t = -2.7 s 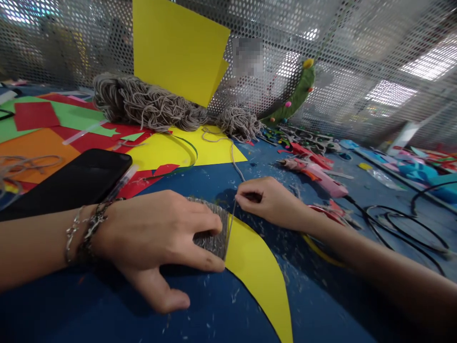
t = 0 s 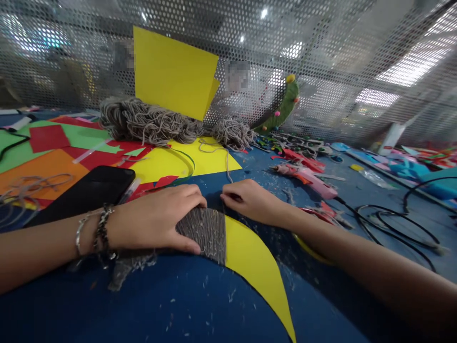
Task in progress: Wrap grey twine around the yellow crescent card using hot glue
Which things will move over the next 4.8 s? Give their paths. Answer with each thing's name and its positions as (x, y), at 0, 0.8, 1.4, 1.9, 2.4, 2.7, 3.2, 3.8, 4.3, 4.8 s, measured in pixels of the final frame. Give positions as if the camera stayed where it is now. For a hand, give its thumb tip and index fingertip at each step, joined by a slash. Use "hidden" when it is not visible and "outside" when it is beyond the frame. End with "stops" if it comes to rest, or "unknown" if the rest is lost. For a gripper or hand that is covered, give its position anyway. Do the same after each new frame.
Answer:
yellow crescent card partly wrapped in twine: (220, 238) (239, 213) (211, 253) (211, 249) stops
grey twine strand: (225, 202) (243, 175) (219, 221) (211, 212) (206, 212) (202, 213) (203, 218) (204, 220) stops
pink hot glue gun: (307, 178) (307, 178) (307, 178) (306, 174) (306, 170) (296, 149) (248, 205) (247, 210) (248, 208) (249, 203)
left hand: (200, 249)/(204, 210) (217, 229)/(221, 230) (220, 251)/(209, 242) (216, 226)/(205, 245) (211, 219)/(203, 244) (209, 221)/(202, 245) (203, 226)/(197, 257) (205, 228)/(199, 261) stops
right hand: (223, 197)/(233, 205) (238, 185)/(253, 193) (214, 226)/(226, 226) (268, 165)/(271, 167) (315, 175)/(320, 184) (302, 170)/(306, 171) (262, 221)/(255, 198) (264, 218)/(254, 202) (265, 213)/(255, 200) (264, 209)/(258, 198)

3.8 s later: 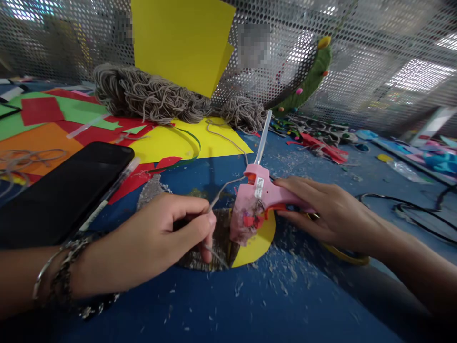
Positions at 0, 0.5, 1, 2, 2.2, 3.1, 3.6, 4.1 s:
pink hot glue gun: (260, 198) (261, 196) (262, 190) (264, 180) (265, 179) (267, 174) (318, 141) (318, 165)
left hand: (213, 216)/(205, 253) (214, 220)/(206, 258) (214, 220)/(207, 254) (214, 223)/(205, 255) (215, 224)/(204, 254) (215, 223)/(204, 255) (216, 225)/(206, 255) (222, 221)/(215, 250)
right hand: (280, 208)/(269, 189) (282, 203)/(270, 187) (282, 198)/(274, 186) (282, 189)/(276, 182) (282, 188)/(274, 179) (282, 183)/(278, 178) (315, 159)/(330, 164) (323, 158)/(331, 155)

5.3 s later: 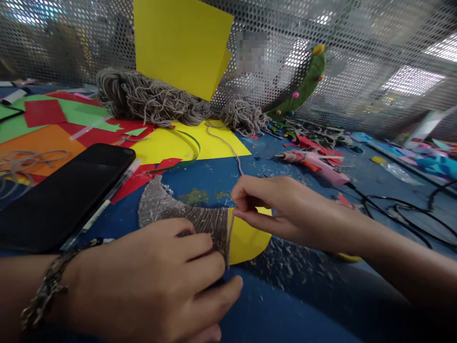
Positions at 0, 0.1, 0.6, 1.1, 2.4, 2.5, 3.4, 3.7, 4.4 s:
grey twine strand: (234, 210) (234, 209) (240, 209) (248, 206) (230, 203) (230, 203) (230, 203) (239, 205) (234, 207)
left hand: (222, 321)/(233, 288) (224, 326)/(234, 285) (225, 337)/(231, 282) (223, 342)/(217, 288) (225, 329)/(228, 275) (225, 332)/(222, 284) (225, 337)/(220, 288) stops
right hand: (234, 210)/(247, 215) (235, 207)/(250, 212) (244, 204)/(253, 211) (247, 200)/(249, 202) (224, 193)/(223, 195) (225, 193)/(221, 195) (223, 190)/(220, 192) (232, 216)/(228, 205) (233, 205)/(239, 210)

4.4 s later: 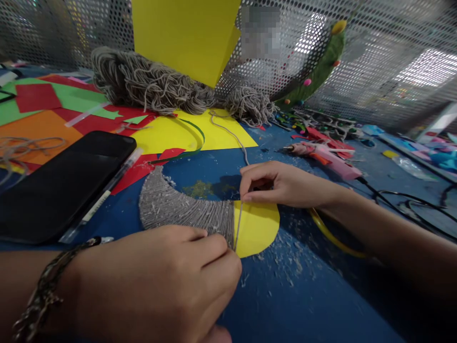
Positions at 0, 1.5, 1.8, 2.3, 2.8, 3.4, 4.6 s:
left hand: (235, 335)/(229, 285) (231, 326)/(236, 274) (227, 277)/(236, 268) (214, 243)/(232, 225) (223, 257)/(232, 226) (225, 270)/(236, 223) (212, 336)/(235, 231)
right hand: (241, 198)/(247, 203) (232, 197)/(249, 199) stops

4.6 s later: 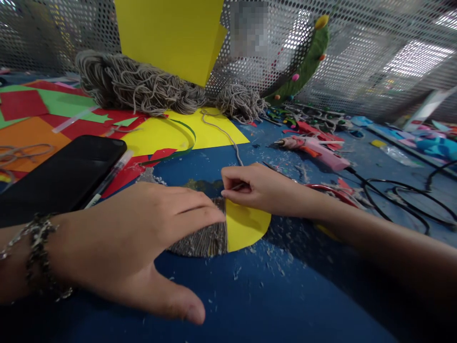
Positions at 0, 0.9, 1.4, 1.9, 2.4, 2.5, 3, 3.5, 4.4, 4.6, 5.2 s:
grey twine strand: (224, 197) (225, 197) (224, 197) (225, 196) (225, 193) (225, 193) (234, 175) (246, 182) stops
left hand: (203, 327)/(225, 226) (218, 244)/(218, 245) (220, 228)/(209, 240) (233, 222)/(204, 232) (227, 215)/(189, 230) (224, 213)/(180, 235) (205, 211)/(199, 210) (206, 193)/(178, 209) (190, 181)/(178, 195) (186, 179)/(167, 193) (197, 195)/(180, 206)
right hand: (222, 193)/(239, 193) (223, 194)/(238, 193) (223, 193)/(237, 192) (222, 194)/(237, 193) (224, 188)/(230, 195) (224, 188)/(229, 194) (231, 168)/(234, 173) (274, 141)/(272, 146) (254, 149)/(266, 154) (246, 167)/(255, 169) (251, 181)/(251, 189)

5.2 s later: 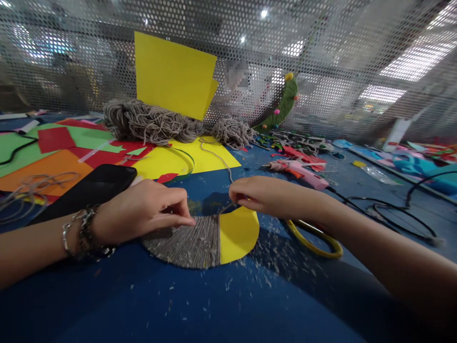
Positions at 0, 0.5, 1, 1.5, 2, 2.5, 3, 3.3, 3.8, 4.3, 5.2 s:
yellow crescent card partly wrapped in twine: (208, 242) (208, 242) (214, 241) (211, 232) (216, 234) stops
grey twine strand: (233, 203) (234, 189) (234, 189) (234, 189) (234, 189) (238, 211) (218, 206) (208, 211) (205, 214) stops
pink hot glue gun: (300, 172) (300, 172) (300, 172) (300, 172) (300, 172) (300, 172) (300, 172) (300, 172) (293, 168) (291, 160) (251, 201)
left hand: (194, 213)/(180, 223) (195, 231)/(187, 210) (183, 228)/(186, 220) (172, 259)/(198, 243) (212, 251)/(215, 236) (225, 243)/(227, 214) (223, 218)/(216, 239) (209, 224)/(203, 247) (207, 226)/(201, 249) (207, 228)/(199, 251) (206, 231)/(202, 253)
right hand: (240, 201)/(241, 208) (246, 171)/(237, 164) (248, 218)/(247, 214) (281, 250)/(276, 253) (248, 246)/(249, 254) (235, 200)/(235, 210) (284, 157)/(290, 159) (325, 159)/(331, 168) (291, 175)/(304, 182) (293, 177)/(300, 162) (271, 212)/(259, 191)

